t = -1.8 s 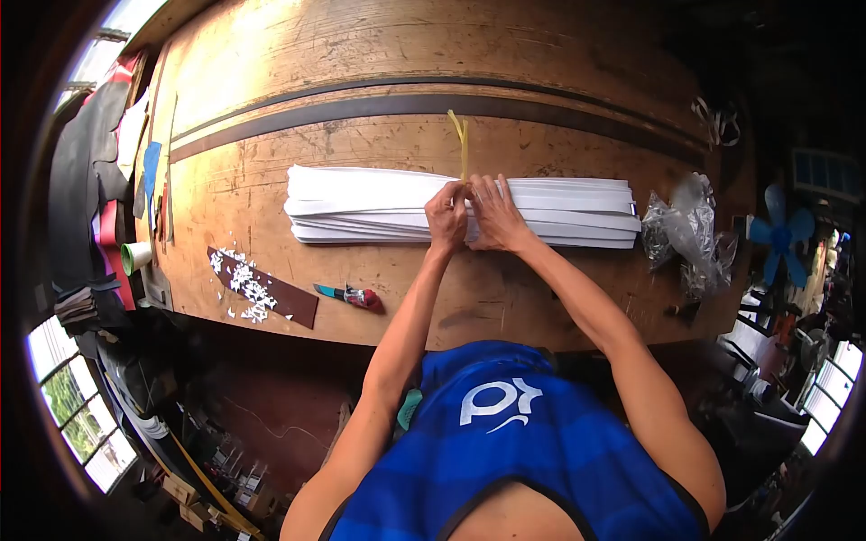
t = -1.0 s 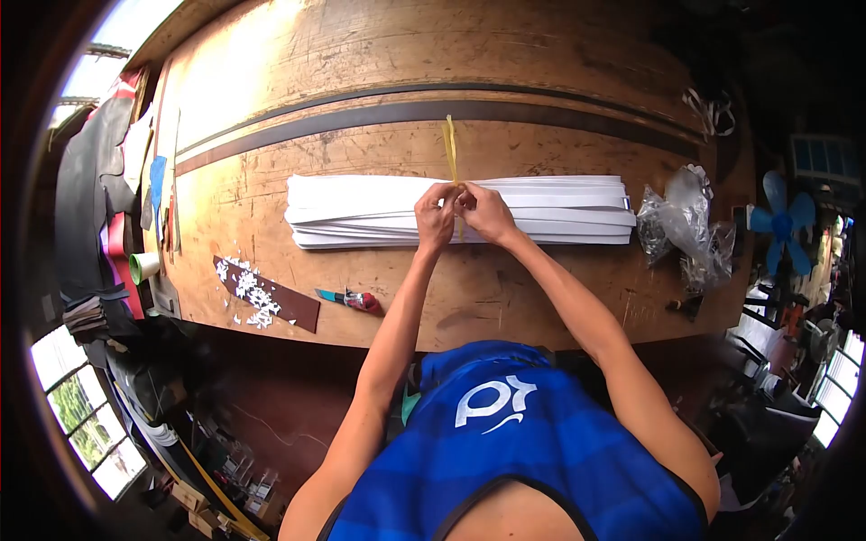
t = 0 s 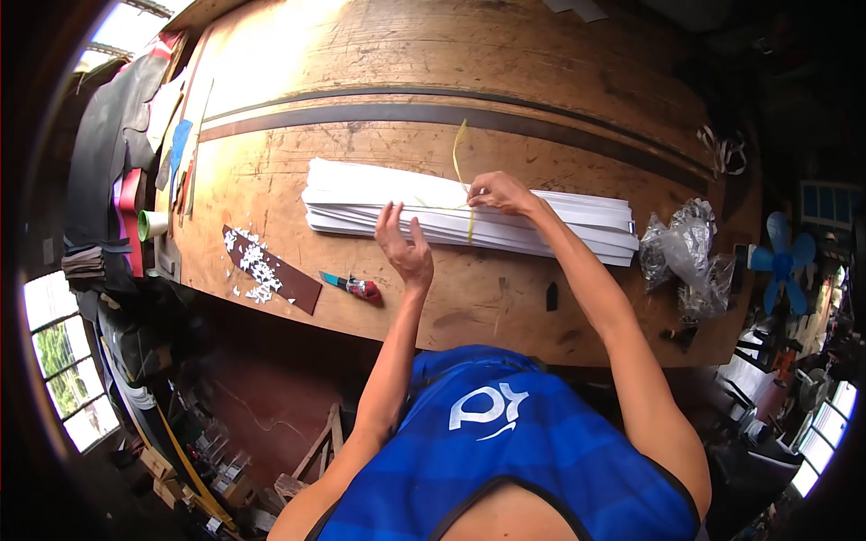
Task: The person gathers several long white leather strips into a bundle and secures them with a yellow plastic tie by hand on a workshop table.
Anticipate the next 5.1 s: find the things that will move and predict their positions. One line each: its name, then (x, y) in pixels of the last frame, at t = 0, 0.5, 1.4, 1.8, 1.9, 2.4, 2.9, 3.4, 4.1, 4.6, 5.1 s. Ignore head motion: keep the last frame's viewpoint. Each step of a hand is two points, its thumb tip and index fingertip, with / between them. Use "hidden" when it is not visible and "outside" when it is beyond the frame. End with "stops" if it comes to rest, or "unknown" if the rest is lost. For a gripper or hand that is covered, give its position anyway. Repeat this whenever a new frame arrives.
yellow plastic tie: (467, 189) (467, 183) (470, 201) (479, 195) (483, 192) (479, 186) (475, 189) (476, 203) stops
left hand: (422, 220)/(406, 206) (474, 204)/(465, 199) (472, 202)/(472, 205) (475, 202)/(474, 201) (476, 202)/(474, 201) (474, 196)/(473, 197) (470, 195)/(472, 197) (467, 215)/(465, 210) (477, 230)/(474, 210) (474, 250)/(475, 219) (468, 238)/(471, 220)
right hand: (470, 204)/(472, 201) (471, 197)/(474, 199) (482, 213)/(482, 199) (497, 197)/(507, 198) (499, 186)/(509, 188) (497, 185)/(501, 179) (475, 202)/(474, 196) (484, 194)/(486, 194) (482, 186)/(483, 187) (482, 195)/(483, 196) (487, 195)/(488, 193)

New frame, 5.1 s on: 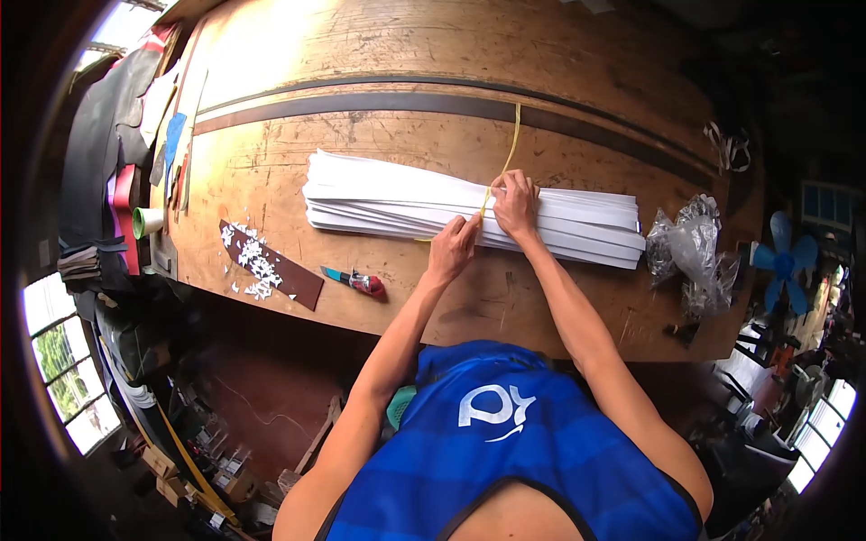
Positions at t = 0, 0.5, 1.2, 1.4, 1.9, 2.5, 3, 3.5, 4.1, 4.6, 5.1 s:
yellow plastic tie: (486, 199) (486, 200) (488, 198) (489, 198) (487, 196) (489, 194) (484, 191) (470, 190) (489, 189) stops
left hand: (476, 233)/(480, 214) (480, 232)/(483, 217) (472, 229)/(483, 208) (474, 230)/(483, 208) (474, 232)/(483, 207) (473, 233)/(483, 206) (472, 229)/(478, 212) (464, 201)/(465, 197) (477, 200)/(481, 185) (479, 199)/(478, 194) (484, 204)/(479, 202)

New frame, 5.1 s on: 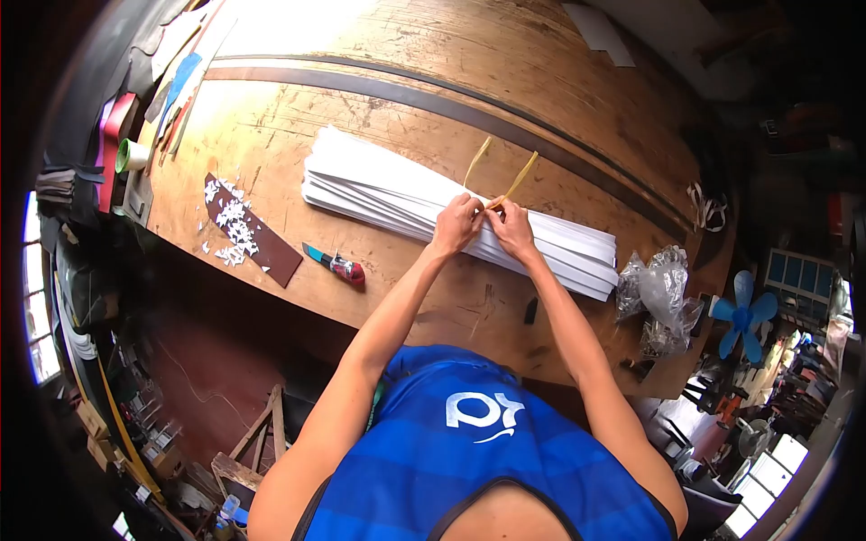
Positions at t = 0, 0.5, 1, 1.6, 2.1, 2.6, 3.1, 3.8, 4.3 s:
yellow plastic tie: (490, 204) (492, 205) (493, 206) (482, 200) (466, 193) (465, 195) (465, 200) (477, 218) (484, 217)
left hand: (483, 214)/(478, 211) (485, 216)/(480, 214) (485, 217)/(481, 217) (483, 209)/(476, 216) (476, 210)/(476, 214) (476, 209)/(477, 214) (476, 211)/(474, 214) (452, 210)/(449, 214) (473, 179)/(472, 168)
right hand: (488, 211)/(491, 207) (489, 209)/(492, 206) (489, 209)/(493, 209) (499, 222)/(512, 199) (498, 217)/(515, 197) (487, 215)/(506, 194) (487, 213)/(496, 199) (501, 210)/(502, 198) (467, 260)/(464, 258)

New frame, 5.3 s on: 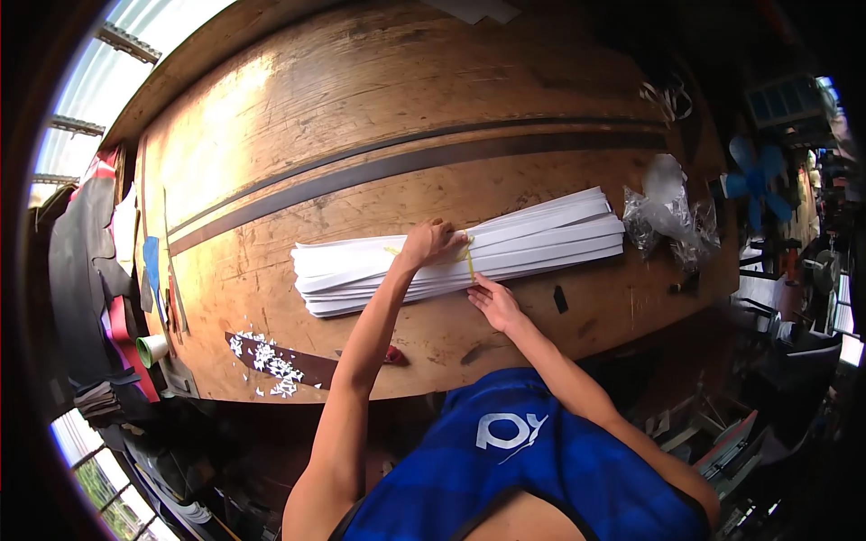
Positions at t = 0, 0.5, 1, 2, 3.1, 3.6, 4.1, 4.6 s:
bundle of white leather strips: (467, 258) (466, 257) (459, 258) (587, 246) outside outside outside outside
yellow plastic tie: (468, 250) (468, 250) (467, 258) (594, 231) outside outside outside outside
left hand: (464, 239)/(449, 233) (464, 244)/(445, 232) (480, 250)/(456, 247) (607, 201)/(561, 202) outside outside outside outside
right hand: (477, 276)/(475, 278) (471, 267)/(469, 267) (476, 262)/(469, 256) (638, 274)/(603, 219) outside outside outside outside

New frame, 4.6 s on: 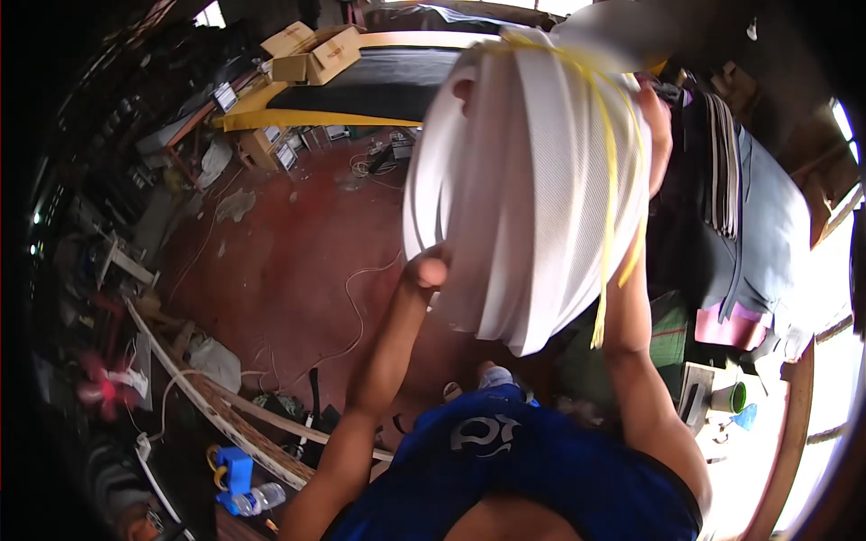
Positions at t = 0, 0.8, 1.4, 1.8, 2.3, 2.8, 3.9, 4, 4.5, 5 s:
bundle of white leather strips: (548, 122) (367, 15) (373, 12) outside (414, 66) (411, 68) stops
yellow plastic tie: (585, 70) (359, 0) outside outside (415, 63) (411, 64) stops
right hand: (650, 93)/(612, 88) outside/(364, 1) outside outside (423, 61)/(411, 60) (410, 81)/(404, 91) (401, 93)/(400, 103) (400, 95)/(402, 105) (393, 96)/(402, 102) (398, 96)/(414, 94)

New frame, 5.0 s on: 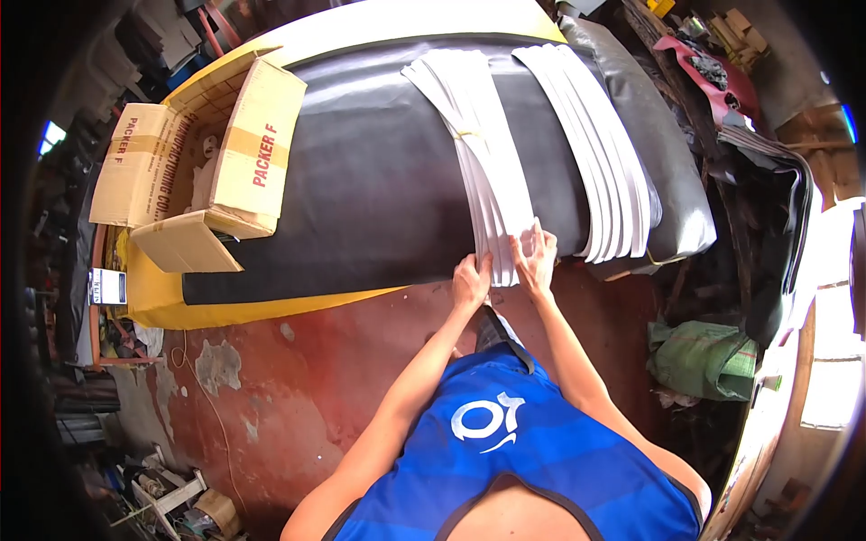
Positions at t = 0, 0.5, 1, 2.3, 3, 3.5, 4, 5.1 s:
bundle of white leather strips: (482, 143) (481, 136) (475, 159) (474, 146) (473, 139) (478, 138) (485, 146) (502, 153)
yellow plastic tie: (465, 134) (476, 136) (472, 176) (476, 160) (501, 150) (478, 132) (477, 135) (492, 137)
left hand: (487, 254)/(477, 262) (406, 106)/(403, 108) (414, 69)/(400, 67) (413, 65)/(404, 70) (457, 60)/(447, 53) (433, 165)/(438, 162) (475, 256)/(476, 241) (590, 245)/(574, 235)
right hand: (513, 239)/(538, 222) (527, 93)/(530, 92) (467, 50)/(469, 61) (461, 94)/(481, 77) (441, 137)/(466, 104) (535, 219)/(550, 209) (506, 270)/(519, 250) (643, 273)/(645, 265)

